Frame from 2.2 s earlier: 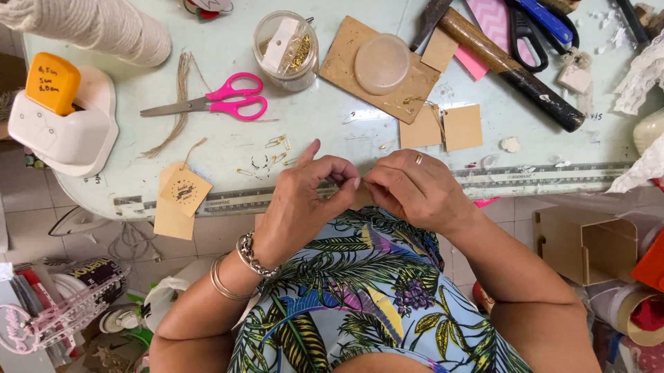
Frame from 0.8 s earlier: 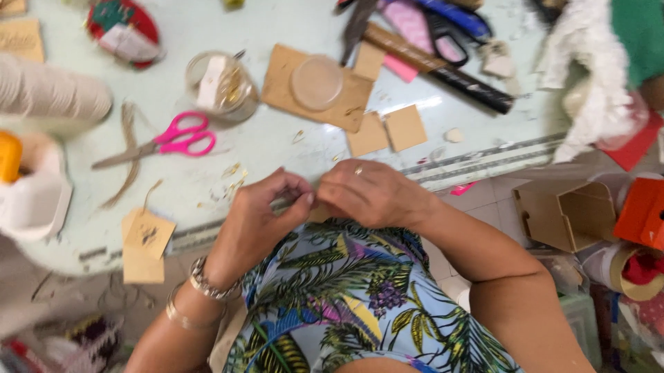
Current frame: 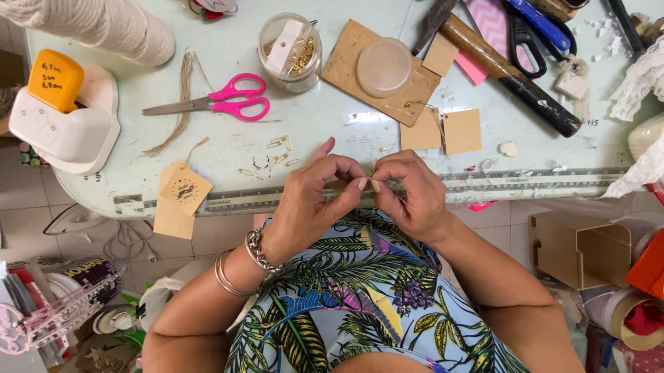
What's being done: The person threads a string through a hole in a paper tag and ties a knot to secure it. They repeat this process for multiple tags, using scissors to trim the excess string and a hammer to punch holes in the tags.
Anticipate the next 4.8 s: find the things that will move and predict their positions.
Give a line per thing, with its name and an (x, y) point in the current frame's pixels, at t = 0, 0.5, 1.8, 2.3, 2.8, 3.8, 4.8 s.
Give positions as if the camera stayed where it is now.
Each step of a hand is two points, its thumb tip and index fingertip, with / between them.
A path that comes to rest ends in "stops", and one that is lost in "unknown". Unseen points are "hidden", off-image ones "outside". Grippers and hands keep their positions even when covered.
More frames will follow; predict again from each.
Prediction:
short piece of jute twine: (369, 179) (369, 174) (377, 175) (373, 174) (378, 174) (333, 144) (345, 172)
left hand: (363, 179)/(362, 181) (364, 174)/(363, 176) (372, 175)/(376, 178) (367, 175)/(368, 177) (374, 174)/(376, 171) (319, 171)/(320, 172) (323, 162)/(316, 155)
right hand: (375, 178)/(377, 177) (379, 168)/(372, 171) (387, 173)/(382, 176) (379, 176)/(381, 173) (377, 180)/(377, 176) (383, 151)/(382, 147) (363, 181)/(359, 178)

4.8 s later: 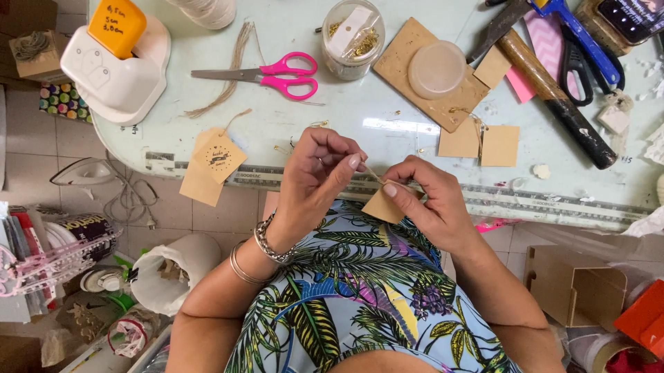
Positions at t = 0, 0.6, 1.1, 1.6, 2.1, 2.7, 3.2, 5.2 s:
square kraft paper tag: (385, 206) (397, 211) (393, 213) (366, 211) (362, 196) hidden hidden (297, 184)
short piece of jute twine: (372, 173) (376, 178) (379, 180) (368, 188) (372, 177) (374, 176) (391, 157) (329, 164)
left hand: (354, 159)/(348, 151) (352, 163)/(353, 169) (358, 165)/(361, 176) (364, 176)/(359, 176) (367, 173)/(371, 165) (373, 182)/(375, 156) (372, 180)/(373, 147) (315, 171)/(324, 165)
right hand: (387, 185)/(383, 182) (398, 190)/(393, 184) (396, 184)/(391, 185) (375, 196)/(377, 190) (373, 183)/(376, 180) (376, 176)/(380, 173) (388, 158)/(393, 155) unknown

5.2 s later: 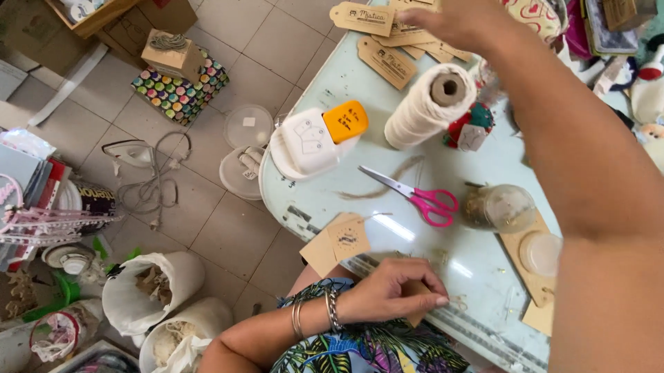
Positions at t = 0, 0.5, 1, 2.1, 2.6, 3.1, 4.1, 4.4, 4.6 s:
square kraft paper tag: (415, 303) (413, 276) (429, 302) (434, 341) (445, 353) (452, 356) (451, 357) stops
short piece of jute twine: (454, 303) (443, 287) (432, 273) (458, 308) (470, 319) stops
printed kraft tag with scalloped top: hidden hidden hidden (506, 361) (488, 363) (486, 352) stops
left hand: (442, 303)/(445, 299) (425, 262)/(431, 262) (435, 282)/(434, 277) (448, 322)/(452, 312) (469, 335)/(473, 324) (470, 335)/(482, 329) (467, 335)/(478, 331) (465, 334)/(477, 330) (464, 335)/(474, 327)

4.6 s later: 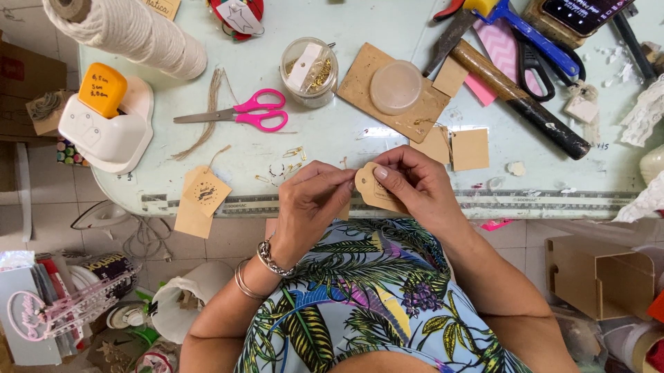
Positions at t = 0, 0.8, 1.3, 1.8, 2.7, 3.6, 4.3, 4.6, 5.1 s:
short piece of jute twine: (349, 167) (352, 156) hidden hidden (357, 184) (353, 178) (367, 180) (356, 182) (365, 176)
printed kraft tag with scalloped top: (380, 188) (378, 185) (378, 178) (360, 192) (370, 211) (362, 207) (357, 222) hidden hidden
left hand: (350, 183)/(355, 170) (351, 179)/(355, 161) (354, 183)/(355, 163) (351, 183)/(350, 163) (344, 199)/(348, 183) (357, 191)/(359, 180) (364, 196)/(364, 192) (361, 192)/(357, 184) (361, 188)/(360, 179)
right hand: (376, 170)/(370, 165) (377, 175)/(371, 161) (370, 195)/(366, 176) (360, 185)/(355, 181) (370, 169)/(369, 171) (366, 188)/(359, 182) (383, 180)/(378, 175) (367, 180)/(360, 174) (377, 170)/(373, 173)

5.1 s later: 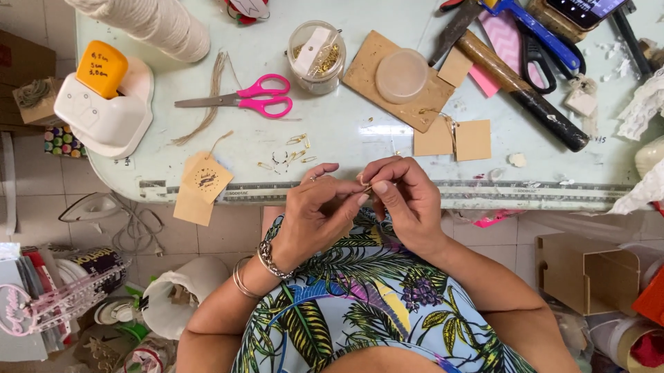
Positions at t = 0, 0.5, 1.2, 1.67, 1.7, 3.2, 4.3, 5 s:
short piece of jute twine: (367, 186) (363, 188) (364, 198) (360, 202) (360, 200) (376, 188) (368, 189) (365, 188)
printed kraft tag with scalloped top: hidden hidden (374, 204) hidden hidden (385, 203) (334, 240) (333, 240)
left hand: (363, 199)/(362, 190) (361, 198)/(361, 192) (357, 206)/(363, 212) (360, 205)/(362, 206) (362, 204)/(365, 205) (371, 197)/(365, 199) (363, 197)/(365, 190) (358, 189)/(360, 186)
right hand: (379, 181)/(375, 184) (385, 182)/(365, 179) (378, 191)/(363, 180) (364, 203)/(356, 188) (367, 201)/(358, 188) (386, 186)/(381, 187) (379, 183)/(375, 182) (375, 190)/(371, 186)

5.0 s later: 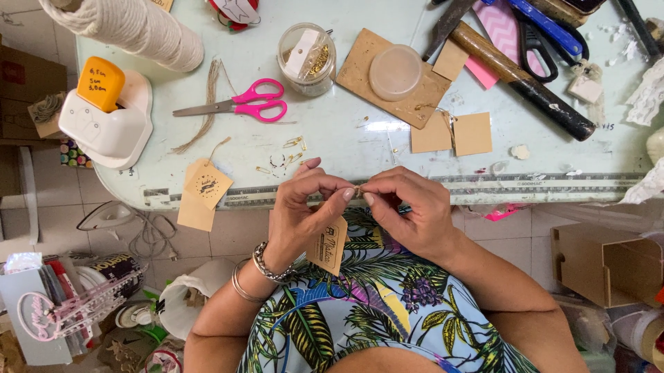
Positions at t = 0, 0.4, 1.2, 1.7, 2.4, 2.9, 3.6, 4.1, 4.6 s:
printed kraft tag with scalloped top: (328, 245) (331, 241) hidden hidden hidden (354, 207) hidden hidden hidden
left hand: (351, 192)/(354, 189) (351, 191)/(353, 189) (353, 188)/(357, 186) (362, 208)/(359, 209) (364, 191)/(363, 199) (352, 190)/(357, 188) (353, 183)/(351, 178) stops
right hand: (368, 192)/(364, 189) (362, 190)/(361, 179) (362, 188)/(359, 187) (374, 182)/(370, 184) (376, 193)/(378, 197) (371, 188)/(359, 187) (359, 185)/(364, 189) (356, 188)/(362, 189) (359, 182)/(365, 182)

